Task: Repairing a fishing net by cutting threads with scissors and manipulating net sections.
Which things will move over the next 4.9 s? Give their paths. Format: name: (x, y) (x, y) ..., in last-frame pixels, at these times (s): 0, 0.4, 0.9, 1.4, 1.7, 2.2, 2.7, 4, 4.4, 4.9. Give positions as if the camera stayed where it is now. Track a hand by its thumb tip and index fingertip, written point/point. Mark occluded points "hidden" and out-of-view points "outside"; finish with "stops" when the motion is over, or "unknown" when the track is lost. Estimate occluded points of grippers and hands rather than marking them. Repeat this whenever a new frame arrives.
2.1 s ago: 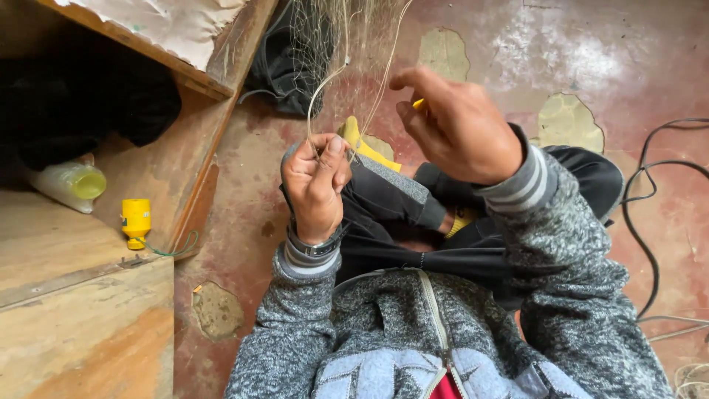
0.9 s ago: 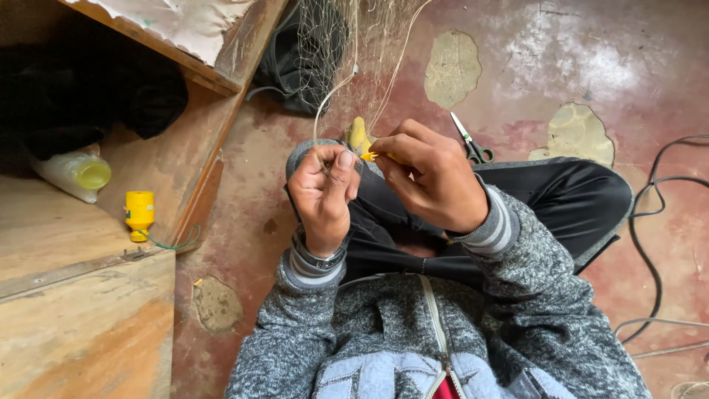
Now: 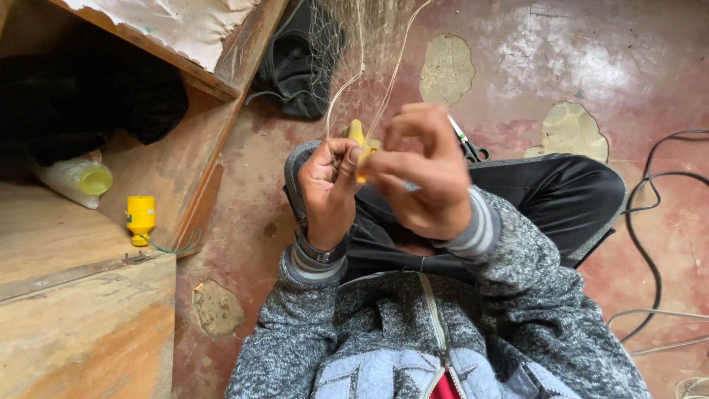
yellow netting needle: (364, 166) (371, 158) (377, 149) (381, 156) (357, 172) (450, 161) (403, 191) (402, 281) (385, 286) (385, 310)
fishing net with white cord: (359, 64) (360, 63) (356, 65) (355, 68) (360, 65) (355, 66) (350, 70) (348, 78) (353, 77) (366, 76)
left hand: (354, 148)/(362, 153) (351, 151)/(358, 158) (351, 150)/(361, 159) (352, 154)/(363, 162) (354, 160)/(365, 169) (345, 170)/(355, 170) (350, 172)/(352, 165) (350, 178)/(354, 168) (345, 180)/(358, 178) (371, 174)/(375, 182)
right hand: (374, 169)/(363, 170) (395, 168)/(387, 173) (379, 143)/(370, 143) (371, 155)/(365, 146) (362, 174)/(350, 156) (446, 167)/(444, 162) (394, 189)/(383, 176) (398, 267)/(369, 274) (386, 272)/(357, 275) (382, 295)/(352, 295)

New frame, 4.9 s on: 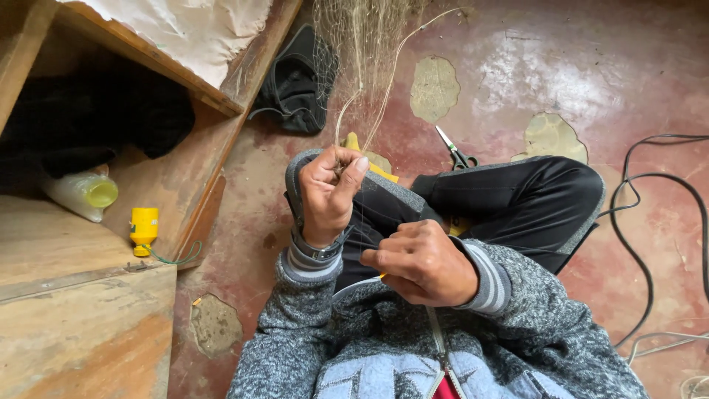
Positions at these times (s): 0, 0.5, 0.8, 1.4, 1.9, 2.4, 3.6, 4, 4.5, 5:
yellow netting needle: (383, 276) (399, 166) (393, 161) (402, 141) (359, 139) (328, 181) (362, 148) (368, 151) (468, 183) (404, 194)
fishing net with white cord: (360, 67) (349, 71) (339, 68) (329, 70) (334, 70) (352, 68) (352, 72) (354, 70) (348, 72) (347, 76)
left hand: (366, 154)/(370, 163) (334, 154)/(355, 163) (317, 153)/(336, 166) (319, 166)/(331, 177) (323, 170)/(335, 184) (356, 167)/(354, 173) (340, 170)/(349, 178) (339, 165)/(348, 168) (326, 167)/(341, 179) (332, 173)/(341, 179)
right hand: (379, 262)/(352, 263) (376, 173)/(365, 142) (368, 166)/(364, 161) (406, 149)/(397, 146) (354, 137)/(347, 135) (329, 191)/(326, 202) (369, 141)/(364, 143) (359, 151)/(353, 144) (470, 185)/(469, 177) (387, 199)/(373, 194)

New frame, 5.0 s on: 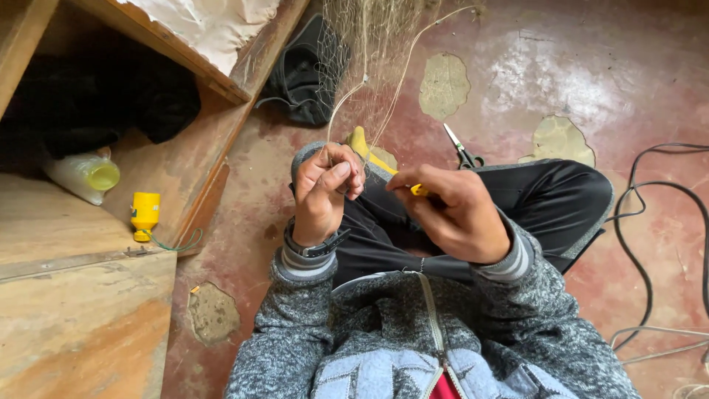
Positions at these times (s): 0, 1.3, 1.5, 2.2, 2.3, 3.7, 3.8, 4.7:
yellow netting needle: (420, 190) (391, 136) (396, 138) (399, 134) (397, 138) (444, 163) (405, 147) (423, 140)
fishing net with white cord: (366, 67) (353, 66) (346, 67) (355, 69) (355, 69) (349, 72) (350, 71) (362, 65)
left hand: (345, 165)/(354, 172) (339, 156)/(345, 153) (334, 153)/(340, 150) (347, 156)/(353, 153) (347, 158)/(355, 155) (335, 159)/(344, 161) (338, 159)/(347, 161) (329, 158)/(338, 161)
right hand: (402, 195)/(388, 189) (368, 153)/(371, 151) (373, 156)/(377, 154) (368, 145)/(384, 144) (363, 152)/(382, 139) (411, 143)/(406, 131) (379, 153)/(376, 127) (394, 145)/(391, 137)

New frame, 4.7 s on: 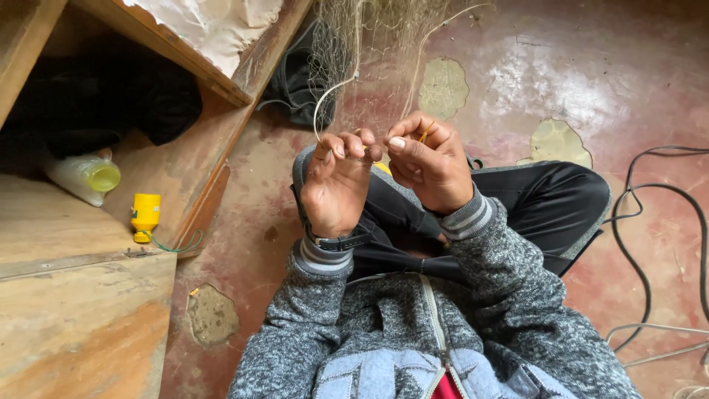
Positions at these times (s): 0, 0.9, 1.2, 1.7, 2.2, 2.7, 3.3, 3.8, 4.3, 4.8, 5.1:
yellow netting needle: (423, 139) (415, 141) (415, 139) (443, 146) (465, 151) (338, 298) (381, 175) (417, 72) (370, 136) (380, 138) (379, 142)
fishing net with white cord: (363, 64) (363, 64) (365, 62) (360, 57) (356, 57) (357, 56) (343, 61) (351, 60) stops
left hand: (330, 155)/(339, 159) (342, 158)/(346, 161) (340, 157)/(346, 161) (340, 159)/(346, 163) (343, 155)/(352, 160) (348, 153)/(358, 157) (327, 152)/(338, 163) (342, 149)/(350, 164) (340, 144)/(346, 156) (341, 148)/(347, 162) (340, 152)/(349, 166)
right hand: (394, 144)/(392, 136) (391, 143)/(389, 135) (391, 144)/(387, 137) (414, 139)/(409, 114) (472, 150)/(446, 135) (349, 293)/(323, 302) (356, 240)/(335, 238) (420, 56)/(416, 69) (376, 133)/(371, 134) (373, 139)/(365, 135) (376, 143)/(365, 138)

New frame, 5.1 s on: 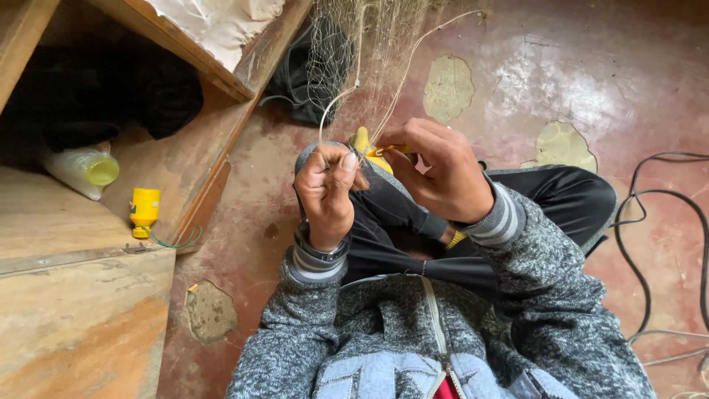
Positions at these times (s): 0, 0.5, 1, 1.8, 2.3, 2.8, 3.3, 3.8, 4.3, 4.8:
yellow netting needle: (390, 149) (387, 153) (383, 157) (442, 198) (405, 176) (378, 161) (380, 165) (375, 164) (375, 169) (376, 177)
fishing net with white cord: (360, 67) (360, 68) (354, 72) (361, 76) (364, 74) (354, 77) (356, 80) (353, 81) (352, 81) (360, 80)
left hand: (349, 158)/(358, 172) (349, 160)/(357, 175) (343, 161)/(352, 176) (350, 162)/(355, 171) (349, 164)/(354, 173) (344, 167)/(354, 180) (344, 172)/(354, 184) (342, 171)/(352, 183) (340, 172)/(350, 184) (355, 169)/(360, 182)
right hand: (386, 149)/(376, 144) (382, 153)/(371, 147) (378, 161)/(370, 154) (451, 182)/(426, 195) (405, 170)/(385, 169) (389, 157)/(378, 155) (394, 157)/(385, 162) (388, 158)/(376, 163) (385, 164)/(377, 165) (367, 183)/(356, 174)

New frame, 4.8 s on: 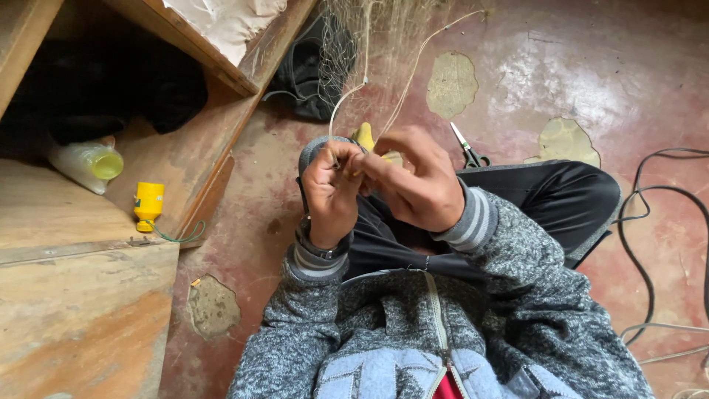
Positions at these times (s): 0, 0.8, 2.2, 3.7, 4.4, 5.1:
yellow netting needle: (382, 162) (438, 182) (435, 157) (453, 173) (439, 228) (445, 233)
fishing net with white cord: (367, 67) (378, 62) (372, 57) (363, 54) (371, 61) (411, 53)
left hand: (361, 156)/(365, 170) (361, 146)/(370, 147) (340, 154)/(348, 160) (340, 153)/(348, 160) (345, 158)/(353, 161) (396, 140)/(398, 143)
right hand: (373, 168)/(362, 159) (410, 185)/(402, 178) (403, 152)/(399, 128) (414, 153)/(408, 152) (407, 222)/(402, 222) (415, 212)/(404, 219)

